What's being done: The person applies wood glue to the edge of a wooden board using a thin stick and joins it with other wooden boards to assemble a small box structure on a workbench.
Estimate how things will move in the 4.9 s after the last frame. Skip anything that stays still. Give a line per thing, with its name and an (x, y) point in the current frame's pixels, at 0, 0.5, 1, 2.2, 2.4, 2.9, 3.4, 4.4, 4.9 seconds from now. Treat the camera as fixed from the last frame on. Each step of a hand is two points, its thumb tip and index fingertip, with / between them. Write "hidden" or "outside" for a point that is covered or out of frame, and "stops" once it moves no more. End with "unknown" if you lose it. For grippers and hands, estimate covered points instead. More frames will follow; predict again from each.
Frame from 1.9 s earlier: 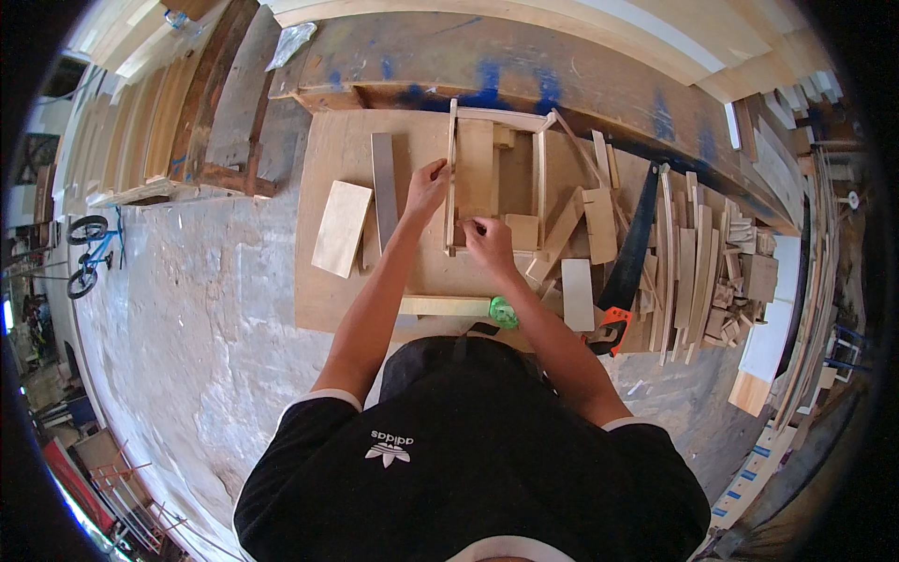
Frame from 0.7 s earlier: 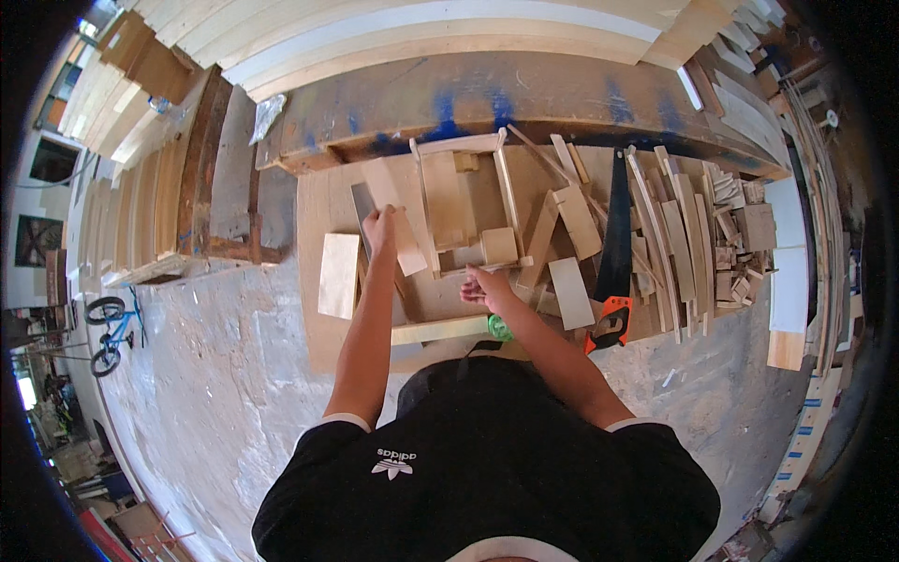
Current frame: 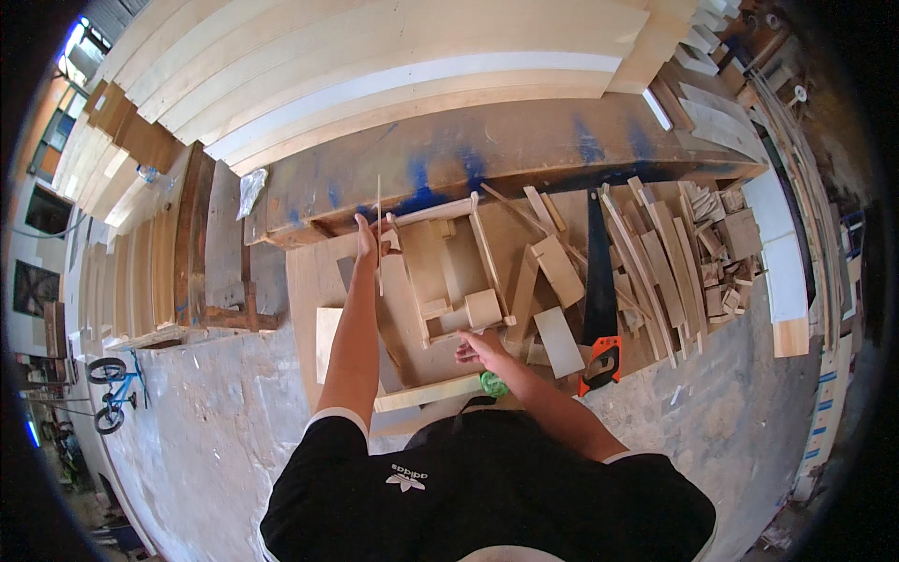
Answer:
thin flat wooden board: (379, 233) (371, 256) (357, 305) (427, 338) (429, 335) (439, 326) stops
left hand: (354, 214)/(390, 220) (345, 234)/(382, 242) (329, 291)/(360, 284) (412, 335)/(420, 336) (411, 333)/(418, 335) (420, 324)/(424, 328) (424, 319)/(428, 330) (423, 324)/(427, 330) (415, 327)/(422, 332)
right hand: (457, 332)/(460, 341) (468, 327)/(470, 331) (485, 306)/(494, 314) (482, 337)/(476, 330) (495, 324)/(487, 314) (527, 334)/(520, 327) (486, 337)/(474, 325) (465, 329)/(463, 325) (461, 334)/(459, 330)

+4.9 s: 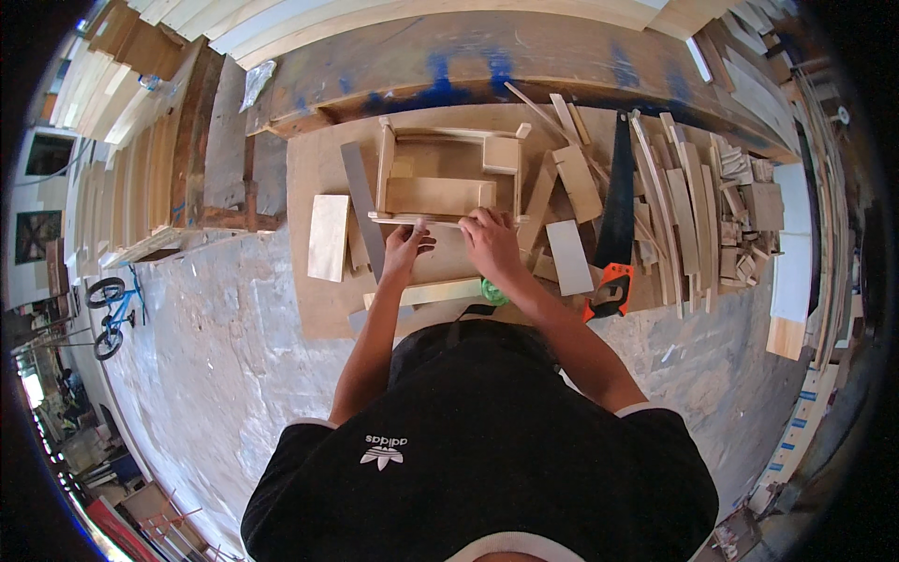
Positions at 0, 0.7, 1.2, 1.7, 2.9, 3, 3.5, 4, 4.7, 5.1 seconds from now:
thin flat wooden board: (441, 223) (457, 234) stops
left hand: (417, 220)/(425, 227) (414, 234)/(416, 234) (405, 236)/(407, 238) (408, 236)/(410, 238) (400, 235)/(394, 227) (400, 235)/(394, 227) (401, 234)/(393, 228) (401, 232)/(395, 226) (398, 234)/(392, 226) (394, 232)/(388, 224)
right hand: (467, 231)/(465, 227) (519, 241)/(520, 239) (509, 243)/(506, 245) (511, 245)/(509, 247) stops

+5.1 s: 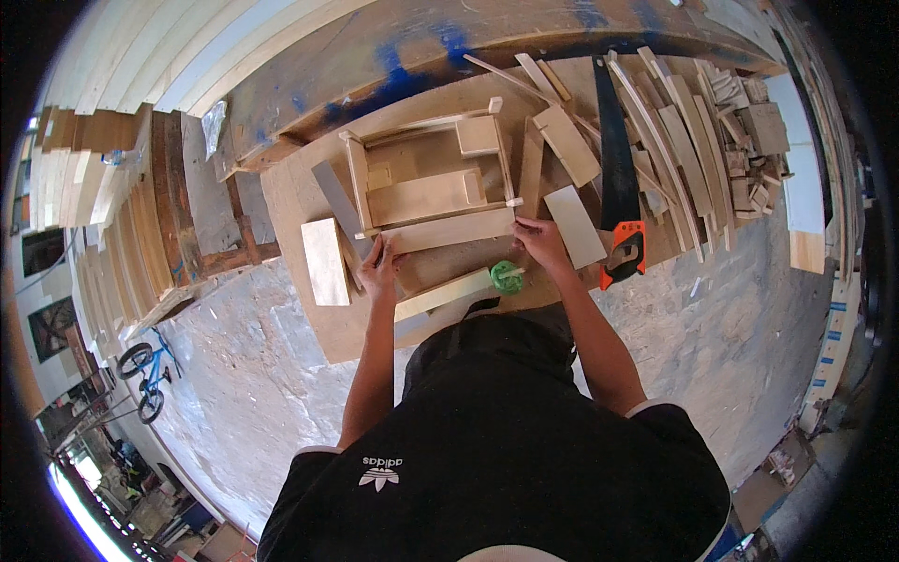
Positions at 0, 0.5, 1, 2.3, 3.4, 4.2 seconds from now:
thin flat wooden board: (448, 230) (447, 230) (452, 235) (560, 231) (538, 279) (517, 291)
green plastic glue cup: (507, 277) (507, 277) (507, 277) (424, 258) stops
hand saw with orange handle: (620, 180) (620, 180) (620, 180) (620, 180) (598, 174) (609, 187)
left hand: (389, 241)/(382, 232) (386, 241)/(380, 234) (388, 246)/(383, 239) (435, 266)/(396, 238) (537, 307)/(568, 292) (517, 312)/(538, 295)
right hand: (513, 226)/(514, 220) (510, 226)/(511, 219) (519, 231)/(518, 223) (632, 273)/(626, 261) (615, 250)/(614, 261) (615, 259)/(609, 275)

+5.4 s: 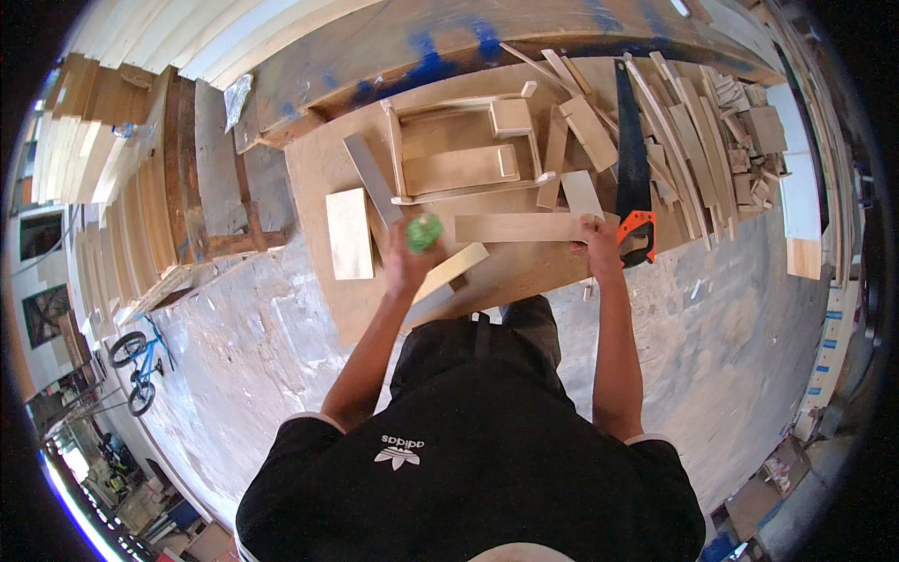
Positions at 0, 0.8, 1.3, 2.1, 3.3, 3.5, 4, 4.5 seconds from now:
thin flat wooden board: (525, 226) (492, 227) (492, 215) (481, 209) (478, 209) stops
green plastic glue cup: (423, 232) (366, 296) stops
left hand: (434, 243)/(410, 222) (379, 306)/(353, 276) (374, 257)/(364, 248) (422, 215)/(413, 209) stops
right hand: (581, 217)/(574, 220) (549, 210)/(542, 212) (549, 207)/(542, 209) (533, 195)/(531, 196) (531, 194)/(529, 197) (531, 194)/(528, 197) stops

